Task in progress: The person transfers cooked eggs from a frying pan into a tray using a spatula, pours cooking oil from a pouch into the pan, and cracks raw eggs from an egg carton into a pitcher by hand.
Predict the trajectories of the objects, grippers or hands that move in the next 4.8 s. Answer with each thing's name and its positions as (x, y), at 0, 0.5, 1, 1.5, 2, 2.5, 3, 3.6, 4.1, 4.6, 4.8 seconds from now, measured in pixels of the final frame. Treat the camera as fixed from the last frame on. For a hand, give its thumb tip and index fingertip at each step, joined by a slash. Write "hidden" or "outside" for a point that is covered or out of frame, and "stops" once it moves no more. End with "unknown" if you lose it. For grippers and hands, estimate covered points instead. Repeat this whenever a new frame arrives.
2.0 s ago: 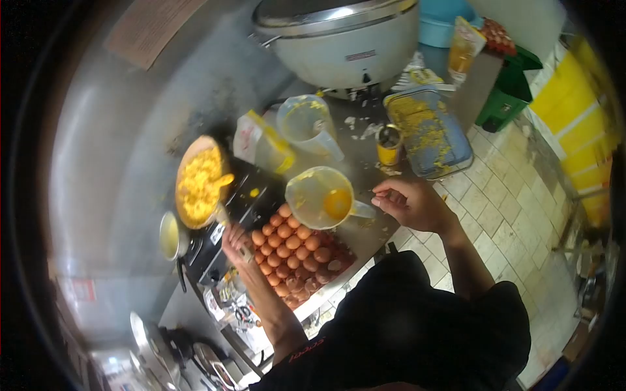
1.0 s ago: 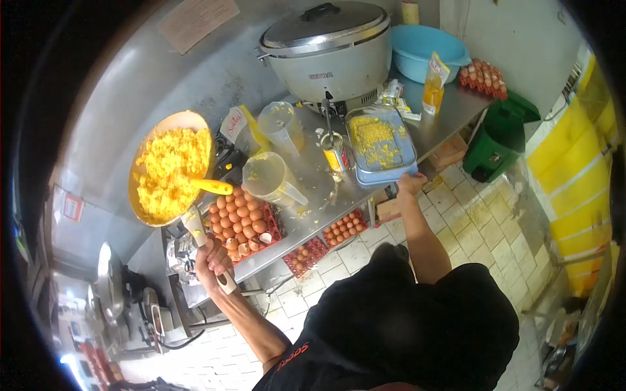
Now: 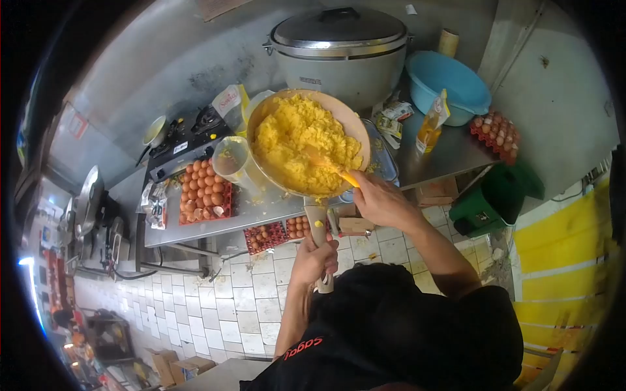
tan frying pan: (308, 144) (344, 147) (345, 144) (338, 145) (336, 145) (339, 142) (336, 144) stops
yellow spatula: (333, 167) (391, 164) (375, 170) (394, 159) (386, 167) (379, 174) (385, 146) (383, 161) (388, 166) (374, 178) (368, 183)
left hand: (334, 243)/(328, 237) (385, 224)/(380, 224) (394, 211)/(396, 213) (388, 212)/(385, 217) (389, 213)/(383, 216) (387, 211)/(382, 217) (386, 212)/(385, 218) (382, 208)/(382, 217) (381, 216)/(377, 225) stops
right hand: (358, 191)/(353, 172) (405, 182)/(403, 178) (388, 185)/(383, 180) (408, 173)/(401, 163) (387, 184)/(382, 187) (382, 173)/(381, 183) (397, 158)/(395, 162) (390, 170)/(388, 171) (395, 173)/(390, 170) (382, 193)/(375, 189) (377, 190)/(375, 192)

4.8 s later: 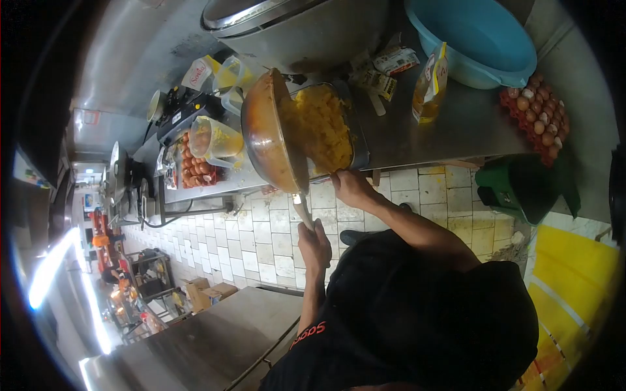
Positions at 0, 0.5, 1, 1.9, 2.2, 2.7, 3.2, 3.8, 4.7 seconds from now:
tan frying pan: (274, 132) (270, 137) (264, 145) (247, 141) (248, 126) (250, 133) (253, 152) (260, 154) (258, 133)
yellow spatula: (326, 167) (323, 165) (306, 147) (294, 197) (309, 153) (294, 189) (268, 164) (274, 153) (311, 157)
left hand: (318, 220)/(314, 226) (314, 229)/(311, 237) (307, 239)/(306, 246) (293, 238)/(295, 239) (290, 219)/(292, 226) (288, 226)/(295, 232) (292, 240)/(299, 244) (282, 257)/(284, 262) (284, 246)/(283, 252)
right hand: (334, 177)/(334, 177) (341, 181)/(342, 193) (322, 167)/(326, 173) (331, 194)/(331, 203) (328, 155)/(340, 162) (325, 190)/(333, 192) (290, 176)/(285, 186) (309, 155)/(300, 147) (335, 171)/(336, 166)

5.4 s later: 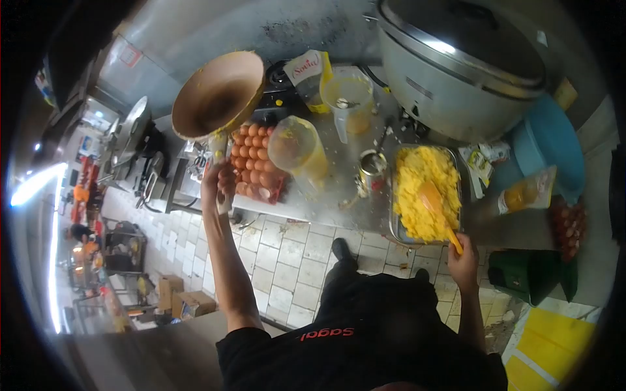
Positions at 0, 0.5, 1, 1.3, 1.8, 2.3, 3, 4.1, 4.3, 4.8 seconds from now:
tan frying pan: (219, 96) (257, 63) stops
yellow spatula: (439, 213) (431, 209) (421, 189) (408, 187) (426, 176) (453, 183) (437, 225) (424, 210) (440, 221) (452, 222)
left hand: (221, 159)/(220, 166) (238, 96)/(235, 100) (237, 98)/(248, 105) (196, 126)/(198, 125) (385, 242)/(377, 240) (408, 249)/(406, 256) (410, 244)/(411, 252) (396, 246)/(407, 248) (395, 245)/(407, 247) (406, 243)/(410, 246)
right hand: (452, 245)/(457, 236) (431, 241)/(440, 233) (422, 217)/(430, 202) (420, 218)/(424, 207) (443, 201)/(439, 188) (472, 206)/(471, 202) (443, 252)/(442, 235) (433, 241)/(434, 223) (435, 259)/(444, 242) (453, 264)/(459, 246)

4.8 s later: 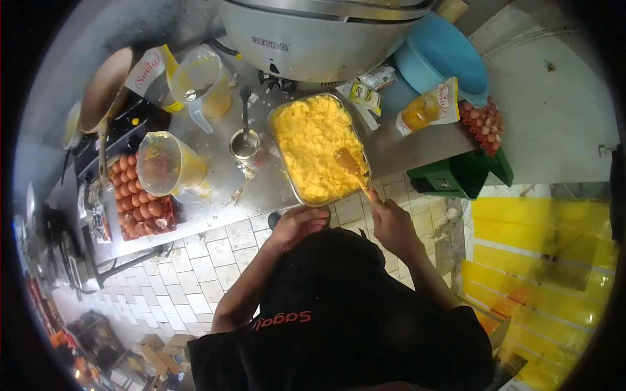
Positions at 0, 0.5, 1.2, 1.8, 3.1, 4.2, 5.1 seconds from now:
tan frying pan: (108, 89) (108, 89) (108, 89) (108, 89) (108, 89) (105, 91) (115, 77)
yellow spatula: (355, 171) (341, 183) (311, 136) (357, 154) (307, 138) stops
rectangular food tray: (319, 150) (320, 149) (319, 148) (319, 149) (300, 150) hidden hidden
left hand: (316, 210)/(322, 209) (318, 210)/(322, 209) (318, 206)/(325, 209) (317, 204)/(324, 210) (147, 241)/(152, 240) (134, 133)/(137, 134) (121, 254)/(126, 253)
right hand: (375, 211)/(373, 190) (389, 192)/(366, 182) (341, 154)/(334, 141) (376, 188)/(373, 170) (282, 207)/(269, 187) (93, 163)/(91, 142) (99, 148)/(104, 134)

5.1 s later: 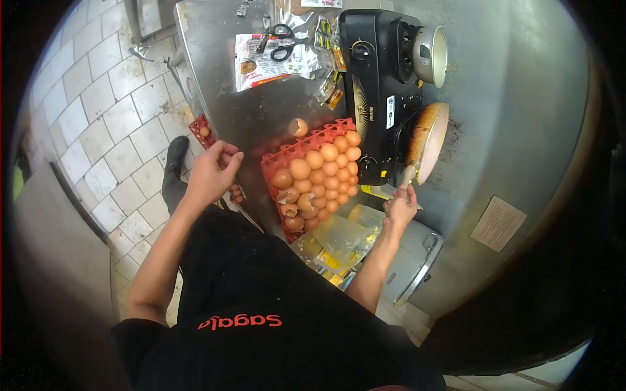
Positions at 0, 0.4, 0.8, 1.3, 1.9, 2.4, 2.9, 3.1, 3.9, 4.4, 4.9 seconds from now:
tan frying pan: (428, 143) (426, 156) stops
clear plastic pitcher with egg yolk: (337, 244) (337, 244) (337, 244) (337, 244) (337, 244) (337, 244) (337, 244) (347, 238) (356, 251) (353, 247) (353, 247)
brown egg: hidden hidden hidden hidden (320, 230) (354, 252) (352, 295) (330, 279) (343, 286) (356, 277) (360, 278)
brown egg: hidden hidden hidden hidden (307, 175) (368, 200) (380, 243) (370, 243) (354, 244) (352, 245) (354, 250)
left hand: (239, 155)/(233, 152) (241, 153)/(235, 149) (277, 162)/(269, 151) (285, 175)/(272, 160) (305, 181)/(315, 163) (371, 203)/(374, 194) (386, 248)/(381, 239) (373, 249)/(370, 240) (354, 251)/(359, 240) (353, 253)/(353, 237) (358, 260)/(353, 246)
right hand: (403, 186)/(407, 185) (403, 190)/(407, 188) (402, 187)/(404, 188) (404, 201)/(410, 197) (312, 236)/(326, 223) (360, 259)/(357, 243) (348, 290)/(353, 289) (325, 278)/(332, 276) (339, 284)/(344, 281) (352, 271)/(355, 270) (354, 276)/(358, 275)

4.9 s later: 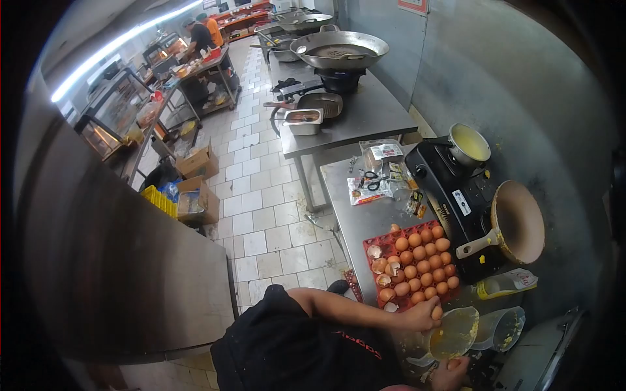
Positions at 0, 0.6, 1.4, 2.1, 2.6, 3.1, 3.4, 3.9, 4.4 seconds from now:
brown egg: (453, 365) (464, 356) (478, 348) (473, 343) (469, 342) (424, 271) (404, 268) hidden hidden
brown egg: (436, 313) (455, 309) (470, 332) (401, 249) (398, 244) (385, 207) (387, 213) (426, 271) (458, 326)
brown egg: hidden hidden hidden hidden (398, 259) (398, 222) (398, 231) (465, 309) (471, 340)
left hand: (440, 324)/(437, 311) (453, 321)/(456, 307) (481, 323)/(477, 328) (405, 266)/(403, 245) (400, 258)/(405, 239) (395, 218)/(393, 208) (396, 228)/(396, 216) (467, 288)/(463, 295) (473, 321)/(469, 321)
right hand: (443, 358)/(451, 361) (455, 351)/(472, 347) (473, 342)/(490, 341) (470, 339)/(478, 341) (467, 342)/(479, 341) (418, 272)/(433, 263) (401, 267)/(414, 255) (462, 301)/(475, 301) (466, 332)/(477, 330)

